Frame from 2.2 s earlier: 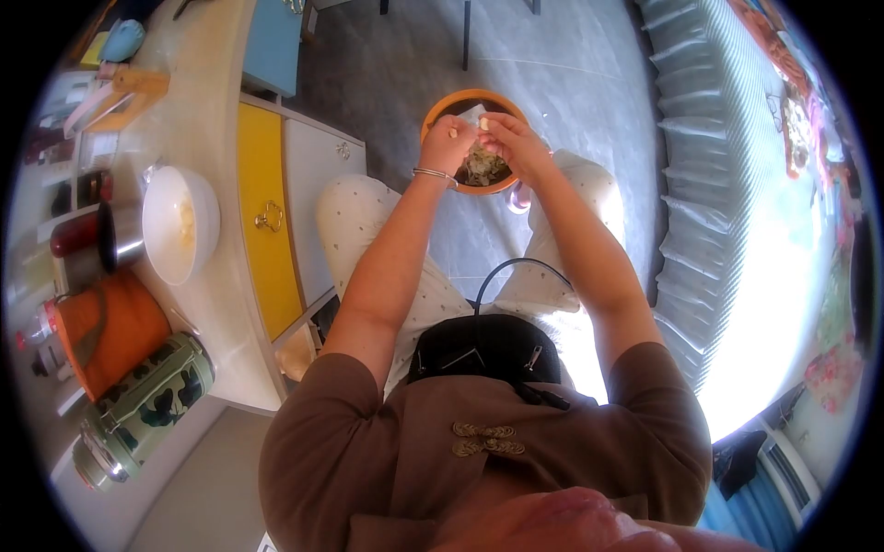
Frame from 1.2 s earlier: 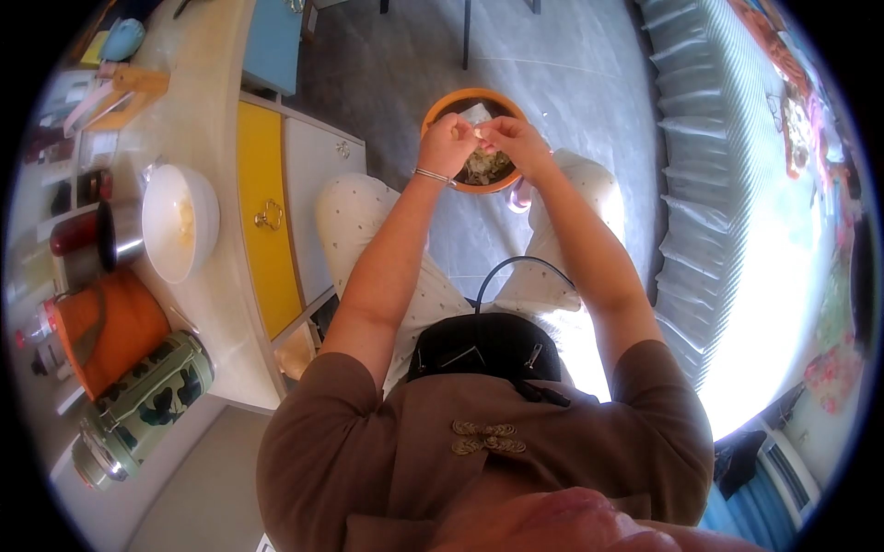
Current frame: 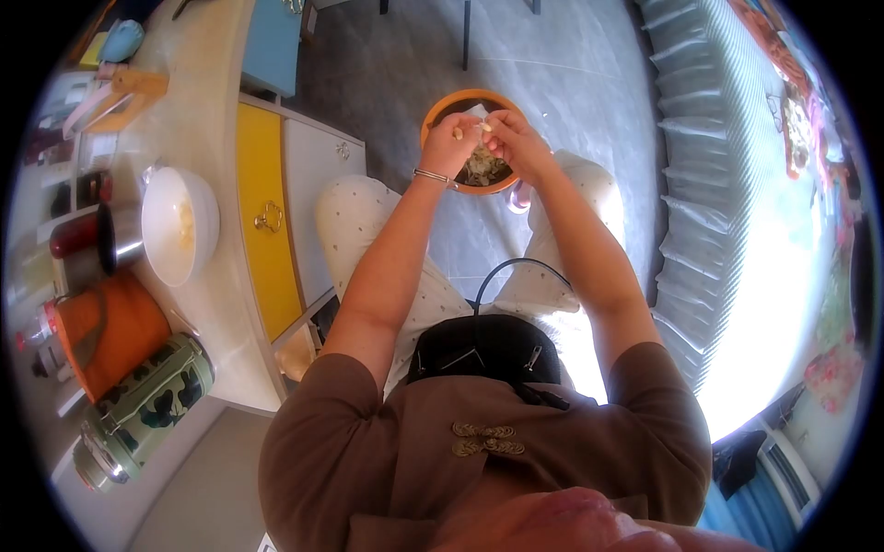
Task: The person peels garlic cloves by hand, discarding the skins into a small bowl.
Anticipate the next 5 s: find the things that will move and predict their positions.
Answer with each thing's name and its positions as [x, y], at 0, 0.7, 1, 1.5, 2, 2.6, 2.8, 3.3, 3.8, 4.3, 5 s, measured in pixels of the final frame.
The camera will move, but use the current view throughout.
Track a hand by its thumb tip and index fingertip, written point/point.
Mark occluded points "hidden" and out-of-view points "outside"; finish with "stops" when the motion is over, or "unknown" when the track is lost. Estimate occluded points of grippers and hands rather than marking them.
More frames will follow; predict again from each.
left hand: [478, 126]/[474, 126] [478, 127]/[473, 130] [478, 133]/[475, 136] [481, 136]/[477, 143] [478, 140]/[475, 146] [480, 130]/[479, 137] [479, 127]/[478, 134] [475, 127]/[474, 132] [464, 122]/[468, 128] [470, 127]/[470, 134] [451, 109]/[476, 125]
right hand: [493, 120]/[486, 122] [489, 125]/[483, 121] [487, 132]/[482, 126] [486, 136]/[482, 132] [485, 138]/[479, 133] [487, 131]/[477, 127] [488, 130]/[480, 123] [488, 130]/[477, 120] [495, 126]/[481, 113] [510, 109]/[503, 125] [473, 146]/[470, 142]

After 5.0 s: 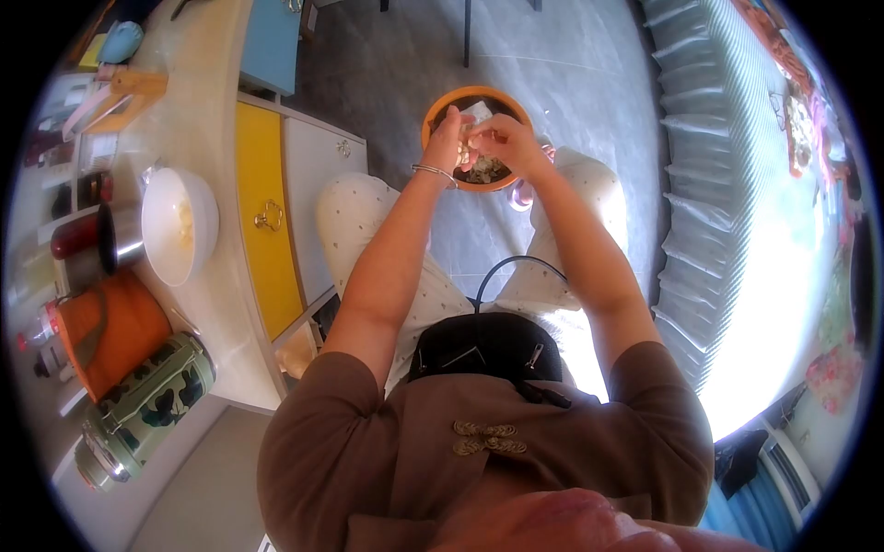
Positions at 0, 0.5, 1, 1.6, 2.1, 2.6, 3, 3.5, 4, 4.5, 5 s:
pale garlic clove: [467, 138] [488, 122] [480, 128] [477, 125] [486, 120] [480, 124] [480, 127] [479, 128] [481, 127] [495, 117] [493, 117]
left hand: [451, 106]/[478, 122] [482, 129]/[482, 132] [476, 129]/[476, 136] [473, 130]/[472, 131] [474, 129]/[471, 134] [476, 124]/[471, 125] [477, 131]/[471, 129] [475, 129]/[469, 129] [474, 128]/[471, 129] [469, 133]/[468, 139] [469, 139]/[461, 139]
right hand: [474, 143]/[471, 139] [490, 121]/[486, 117] [483, 129]/[478, 126] [481, 125]/[471, 126] [494, 117]/[478, 117] [485, 124]/[476, 122] [484, 132]/[481, 125] [484, 128]/[472, 126] [484, 127]/[482, 122] [501, 113]/[485, 108] [499, 116]/[490, 110]

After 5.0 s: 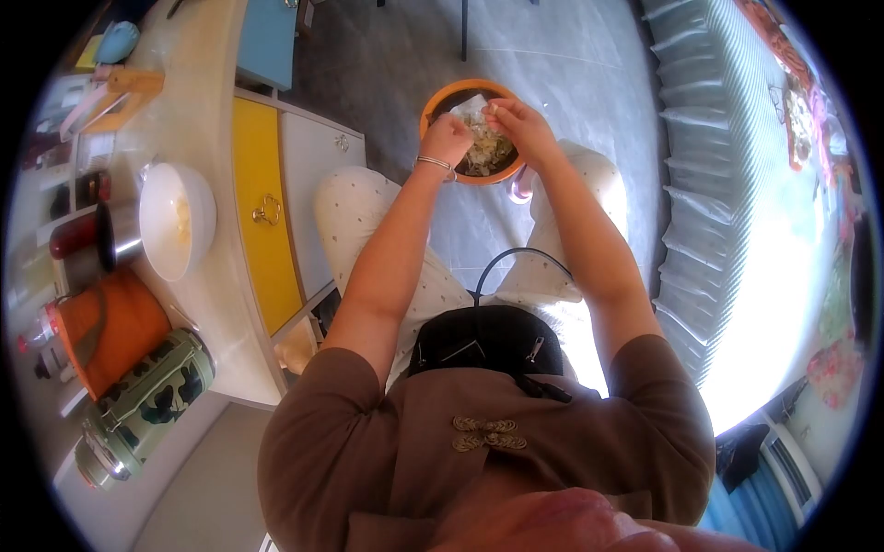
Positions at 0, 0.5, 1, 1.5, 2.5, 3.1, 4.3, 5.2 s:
pale garlic clove: [492, 109] [478, 117] [474, 125] [481, 117] [477, 124] [482, 109] [497, 105] [496, 106]
left hand: [468, 132]/[460, 132] [477, 117]/[475, 122] [473, 126]/[472, 129] [475, 124]/[467, 128] [471, 129]/[467, 127] [466, 117]/[467, 120] [471, 129]/[469, 126] [472, 130]/[466, 128]
right hand: [498, 108]/[488, 102] [483, 119]/[479, 112] [478, 131]/[474, 124] [491, 115]/[477, 110] [483, 120]/[473, 118] [493, 111]/[478, 106] [504, 102]/[495, 96] [501, 103]/[492, 97]

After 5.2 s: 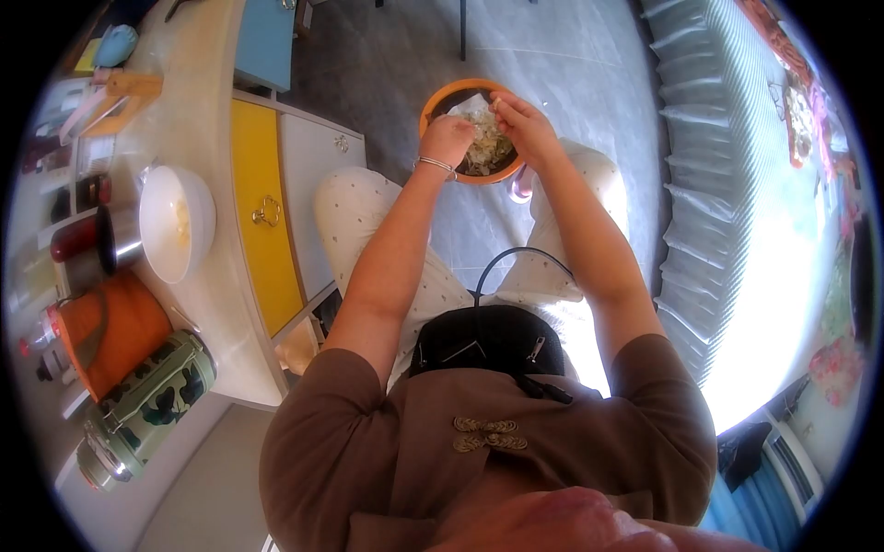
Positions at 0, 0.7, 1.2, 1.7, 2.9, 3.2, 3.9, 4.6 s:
pale garlic clove: [495, 105] [488, 108] [483, 110] [479, 118] [483, 109] [483, 107] [479, 114] [473, 116]

